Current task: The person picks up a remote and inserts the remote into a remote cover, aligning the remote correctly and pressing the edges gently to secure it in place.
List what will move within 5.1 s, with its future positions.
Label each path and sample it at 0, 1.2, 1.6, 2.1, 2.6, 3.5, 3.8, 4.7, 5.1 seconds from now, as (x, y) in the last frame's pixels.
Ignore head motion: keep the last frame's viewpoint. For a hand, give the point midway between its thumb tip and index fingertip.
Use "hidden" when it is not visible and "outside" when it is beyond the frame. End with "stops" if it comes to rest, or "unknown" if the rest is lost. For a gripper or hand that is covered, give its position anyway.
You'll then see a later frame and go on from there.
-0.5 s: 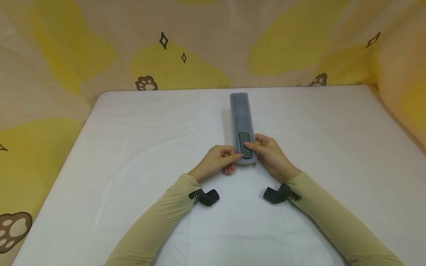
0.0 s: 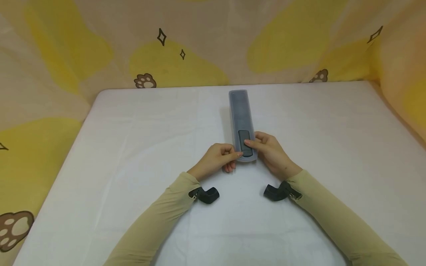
left hand: (236, 160) (236, 162) (235, 161) (231, 158) (230, 147) (233, 146) stops

